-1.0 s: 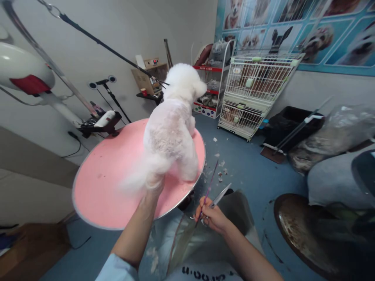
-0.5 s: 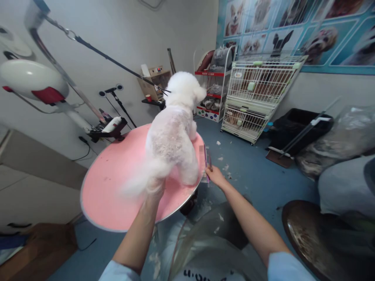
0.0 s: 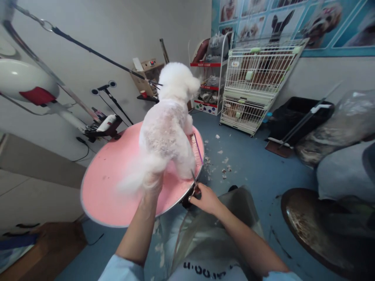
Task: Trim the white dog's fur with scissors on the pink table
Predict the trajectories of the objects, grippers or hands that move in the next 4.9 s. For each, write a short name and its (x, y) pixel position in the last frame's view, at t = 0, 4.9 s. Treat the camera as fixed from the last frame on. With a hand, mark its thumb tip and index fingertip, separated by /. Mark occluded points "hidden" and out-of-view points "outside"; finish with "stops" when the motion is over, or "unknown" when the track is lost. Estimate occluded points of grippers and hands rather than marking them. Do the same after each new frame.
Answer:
silver grooming scissors: (195, 184) (189, 159)
right hand: (191, 197)/(195, 192) (193, 175)/(191, 172)

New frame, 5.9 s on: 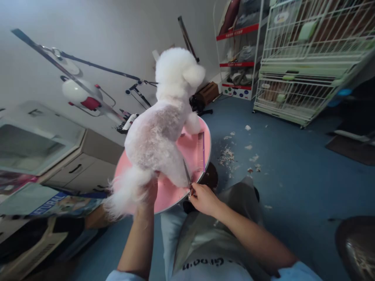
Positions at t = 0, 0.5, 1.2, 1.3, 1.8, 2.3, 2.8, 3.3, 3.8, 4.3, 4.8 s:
silver grooming scissors: (189, 181) (184, 181) (183, 177) (184, 177) (183, 170) (184, 166) (179, 168) (179, 167) (180, 163) (183, 164) (193, 184)
right hand: (190, 196)/(190, 195) (191, 194)/(190, 191) (190, 188)/(188, 185) (188, 188)/(188, 184) (190, 185)/(188, 183) (191, 182)/(189, 181) (188, 181)/(187, 176) (186, 182)/(185, 177) (188, 182)/(187, 181) (190, 183)/(190, 181) (196, 200)/(193, 195)

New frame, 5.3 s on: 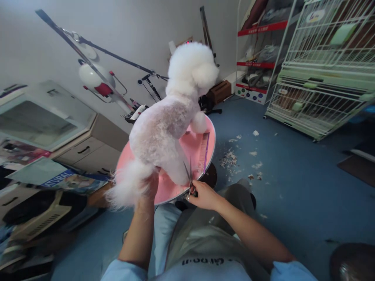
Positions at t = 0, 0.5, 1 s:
silver grooming scissors: (190, 180) (190, 173) (189, 169)
right hand: (190, 196)/(191, 194) (192, 191)/(192, 190) (194, 187)/(193, 185)

